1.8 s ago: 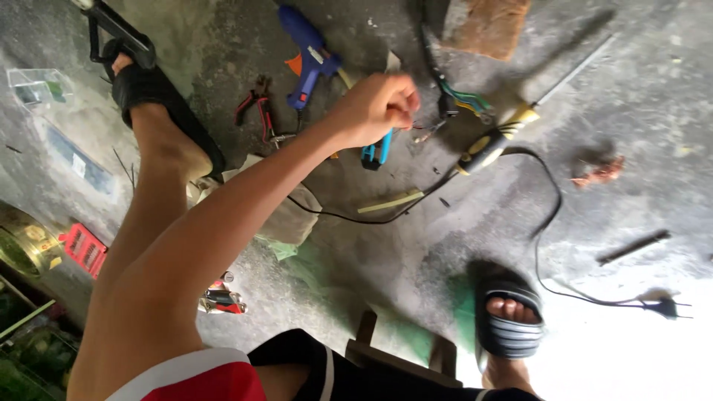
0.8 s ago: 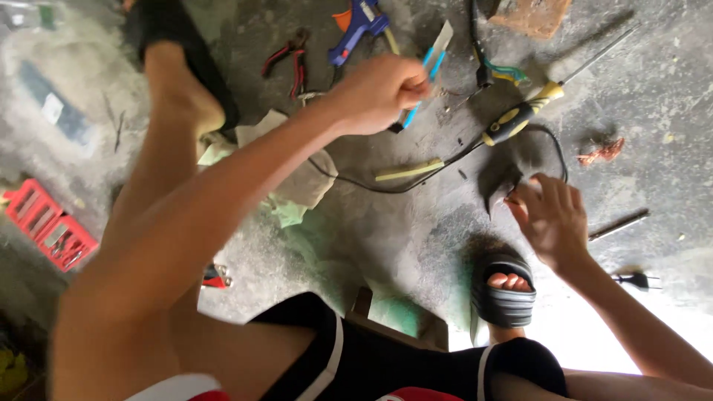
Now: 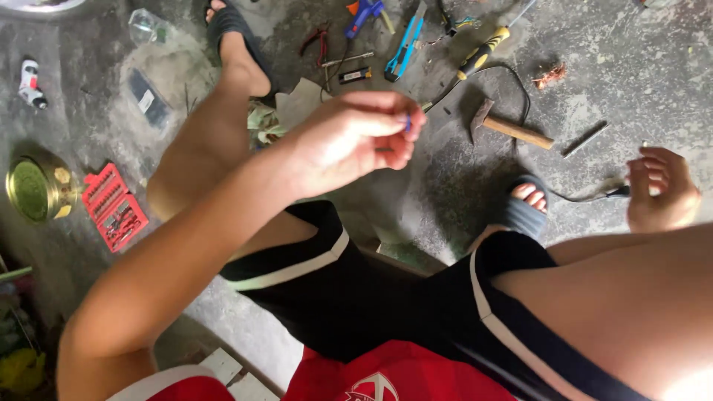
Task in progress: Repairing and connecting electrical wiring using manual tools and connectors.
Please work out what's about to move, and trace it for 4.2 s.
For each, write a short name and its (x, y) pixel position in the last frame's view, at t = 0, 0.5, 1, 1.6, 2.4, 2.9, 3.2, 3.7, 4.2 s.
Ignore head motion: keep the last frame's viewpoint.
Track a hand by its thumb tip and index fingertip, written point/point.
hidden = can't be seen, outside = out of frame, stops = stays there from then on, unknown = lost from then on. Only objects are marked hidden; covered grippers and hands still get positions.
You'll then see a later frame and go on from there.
claw hammer with wooden handle: (507, 127) (507, 127) (507, 127) (507, 127) (507, 127) (524, 104) (427, 77) (466, 64) (471, 61)
black cable with colored wires and connectors: (450, 25) (450, 25) (450, 25) (450, 25) (450, 25) (450, 25) (483, 50) (497, 42) (510, 39)
small blue wire piece: (408, 123) (410, 121) (440, 175) (540, 143) hidden hidden (626, 115) stops
left hand: (403, 120)/(417, 124) (414, 137)/(425, 135) (442, 191)/(461, 180) (485, 174)/(500, 149) (569, 233)/(579, 266) (545, 228)/(555, 239) (470, 166)/(470, 164) (488, 125)/(485, 121) (475, 109)/(472, 108)

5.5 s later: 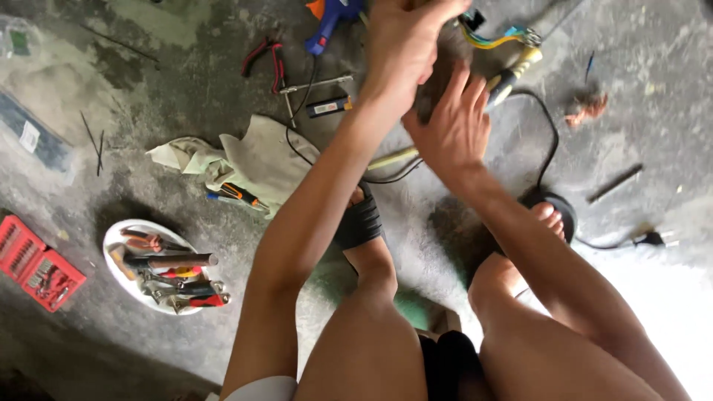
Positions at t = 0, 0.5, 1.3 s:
claw hammer with wooden handle: hidden (381, 16) outside
reddish brick: (446, 65) (449, 49) (449, 49)
left hand: outside/(434, 25) (436, 44)/(435, 44) (430, 49)/(427, 46)
right hand: (409, 113)/(462, 56) (544, 55)/(542, 50) (506, 27)/(491, 30)

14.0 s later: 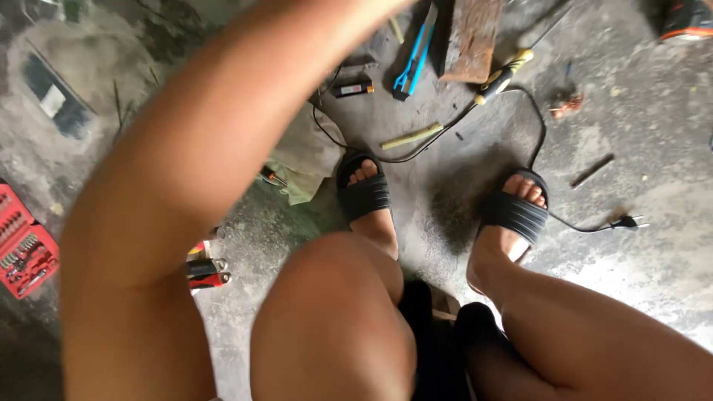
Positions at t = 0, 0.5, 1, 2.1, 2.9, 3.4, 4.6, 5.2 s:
black cable with colored wires and connectors: hidden outside outside outside outside outside (704, 74) (683, 72)

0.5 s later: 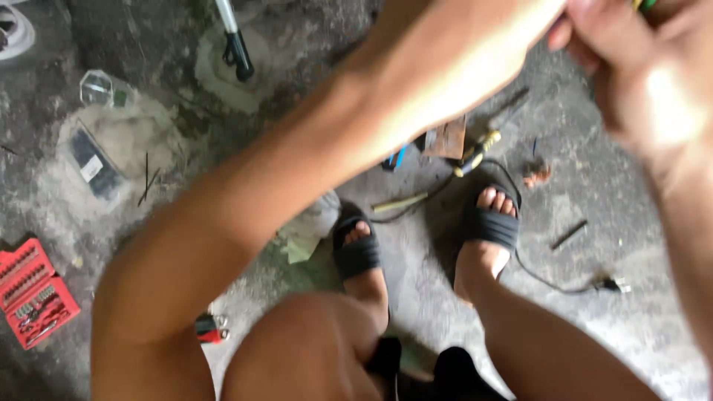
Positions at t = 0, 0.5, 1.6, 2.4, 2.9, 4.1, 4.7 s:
black cable with colored wires and connectors: (639, 6) (606, 91) (594, 141) (582, 141) (589, 140) (573, 138) (560, 137)
left hand: outside/(521, 24) (504, 153)/(498, 105) (485, 148)/(499, 130) (502, 143)/(485, 115) (497, 167)/(481, 118) (478, 132)/(475, 93) (484, 121)/(490, 88)
right hand: outside/(555, 24) (585, 96)/(579, 100) (541, 157)/(547, 145) (532, 156)/(544, 152) (548, 148)/(557, 143) (570, 145)/(561, 128) (551, 145)/(534, 131)

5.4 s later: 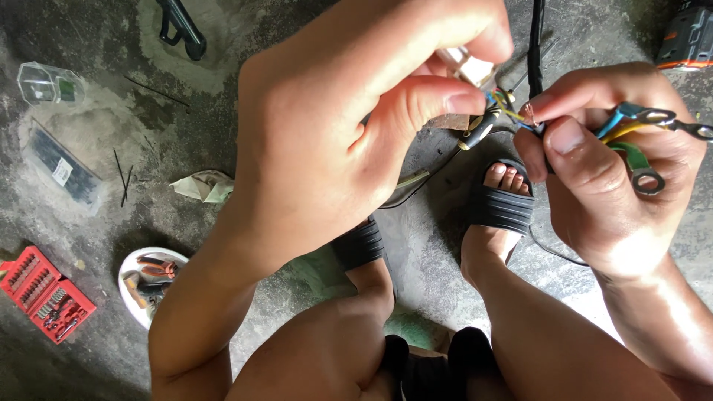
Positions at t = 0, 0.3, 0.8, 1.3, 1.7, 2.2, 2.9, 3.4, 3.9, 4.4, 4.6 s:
black cable with colored wires and connectors: (574, 128) (580, 124) (591, 122) (604, 122) (617, 131) (624, 144) (616, 158) (610, 173) (536, 189) (528, 163) (491, 167)
left hand: (425, 115)/(429, 93) (339, 184)/(336, 177) (339, 204)/(338, 198) (449, 130)/(472, 103) (475, 142)/(512, 113) (476, 158)/(521, 123) (408, 198)/(431, 187) (195, 168)/(183, 165) (106, 222)/(6, 210) (374, 209)/(386, 191) (392, 216)/(379, 197)
right hand: (566, 132)/(557, 119) (571, 131)/(566, 118) (563, 133)/(579, 120) (585, 140)/(587, 130) (578, 154)/(583, 136) (569, 154)/(579, 140) (564, 153)/(574, 153) (547, 207)/(567, 196) (499, 206)/(496, 173) (455, 207)/(438, 170) (431, 209)/(425, 165)

